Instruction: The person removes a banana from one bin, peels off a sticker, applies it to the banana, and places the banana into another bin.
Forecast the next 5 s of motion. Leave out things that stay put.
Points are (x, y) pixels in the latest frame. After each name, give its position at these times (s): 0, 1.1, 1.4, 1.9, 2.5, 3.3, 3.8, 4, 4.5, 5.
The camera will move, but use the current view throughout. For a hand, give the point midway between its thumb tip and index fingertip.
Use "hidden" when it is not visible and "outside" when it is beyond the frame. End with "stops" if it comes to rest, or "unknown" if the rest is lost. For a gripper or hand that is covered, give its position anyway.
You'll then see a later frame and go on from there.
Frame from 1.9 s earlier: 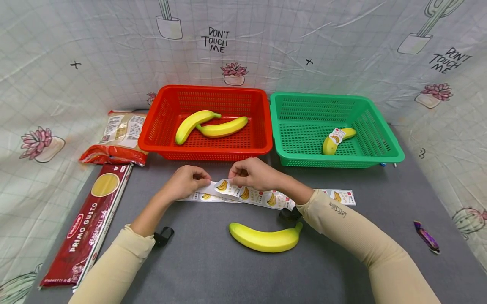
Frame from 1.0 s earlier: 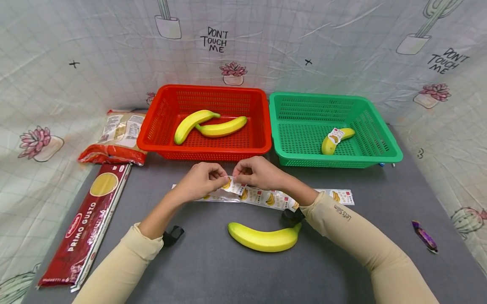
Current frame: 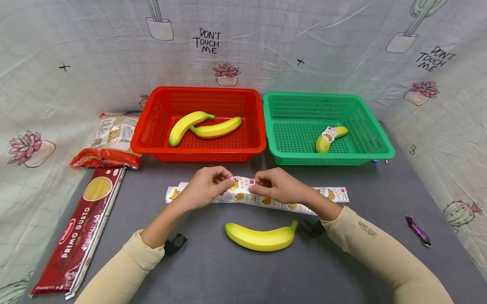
white banana label sticker: (243, 184) (262, 234) (262, 234) (262, 235) (262, 235) (262, 237) (263, 236) (262, 235) (263, 235) (265, 232)
left hand: (233, 185) (251, 235) (254, 231) (255, 238) (254, 238) (254, 237) (253, 238) (253, 238) (253, 237) (255, 234)
right hand: (254, 194) (274, 240) (274, 240) (274, 239) (271, 235) (266, 238) (289, 198) (347, 143) (386, 141) (386, 143)

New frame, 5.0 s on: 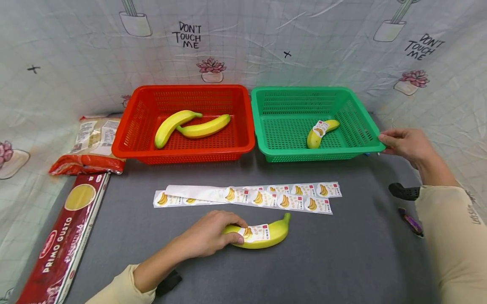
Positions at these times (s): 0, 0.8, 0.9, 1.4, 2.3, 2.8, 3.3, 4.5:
yellow banana: (257, 237) (314, 126) (318, 122) (307, 127) (297, 137) stops
white banana label sticker: (256, 233) (316, 120) (320, 117) (308, 122) (300, 133) (294, 133) stops
left hand: (245, 236) (303, 127) (308, 123) (302, 127) (301, 124) (254, 115) (107, 129) (114, 142)
right hand: (376, 136) (380, 135) (380, 135) (380, 135) (379, 135) (376, 138) (378, 138) (369, 117)

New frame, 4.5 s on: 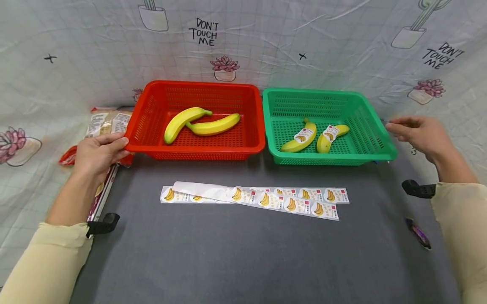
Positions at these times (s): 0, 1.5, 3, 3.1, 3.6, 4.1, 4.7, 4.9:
yellow banana: (214, 127) (212, 128) (262, 193) (265, 204) (260, 227) stops
left hand: (126, 136) (121, 137) (123, 137) (123, 136) (123, 135) (129, 135) (230, 185) (232, 188)
right hand: (382, 124) (208, 126) (268, 195) (267, 204) (260, 227) stops

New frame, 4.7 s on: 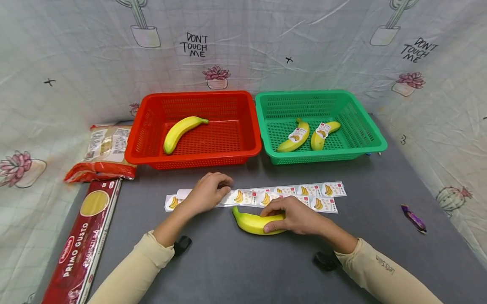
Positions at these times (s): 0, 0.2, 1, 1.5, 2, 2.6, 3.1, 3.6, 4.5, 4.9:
white banana label sticker: (246, 197) (246, 197) (245, 192) (247, 190) (244, 189) (244, 187) (248, 183) (250, 184) (250, 186) (254, 188)
long white sticker strip: (256, 198) (257, 197) (257, 192) stops
left hand: (229, 188) (231, 190) (230, 189) (231, 187) (229, 185) (230, 185) (228, 186) (231, 179) (240, 184) (244, 187)
right hand: (260, 226) (260, 225) (260, 225) (259, 183) (246, 186) (246, 184) (250, 181) (252, 182) (259, 189) (262, 193)

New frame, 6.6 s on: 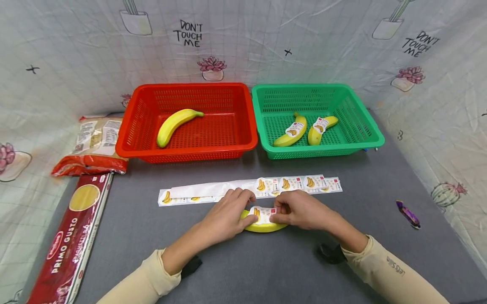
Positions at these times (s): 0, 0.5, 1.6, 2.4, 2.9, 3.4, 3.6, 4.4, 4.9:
yellow banana: (263, 224) (263, 224) (264, 223) (265, 221) (265, 221) (266, 221) (267, 220) (308, 108) (313, 114)
white banana label sticker: (263, 215) (264, 217) (263, 218) (263, 216) (263, 216) (264, 216) (264, 214) (305, 102) (311, 110)
left hand: (254, 212) (254, 221) (255, 219) (255, 219) (256, 220) (255, 219) (256, 217) (296, 107) (307, 113)
right hand: (274, 220) (274, 221) (270, 219) (289, 179) (379, 120) (371, 131) (373, 132) stops

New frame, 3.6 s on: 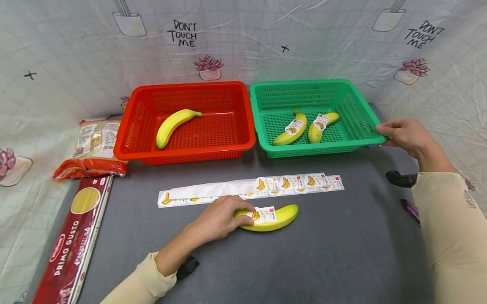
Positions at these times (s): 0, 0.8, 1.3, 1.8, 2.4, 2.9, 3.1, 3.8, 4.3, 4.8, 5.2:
yellow banana: (266, 220) (304, 106) (312, 111) (306, 119) (306, 129) stops
white banana label sticker: (263, 215) (303, 100) (310, 107) (305, 115) (306, 121) (306, 121) (306, 121) (306, 121) (306, 121) (306, 121) hidden
left hand: (254, 217) (293, 105) (306, 110) (303, 119) (269, 99) unknown
right hand: (374, 128) (375, 128) (378, 127) (378, 126) (376, 127) (375, 129) (376, 128) (376, 129) (375, 129) (358, 95) (250, 77)

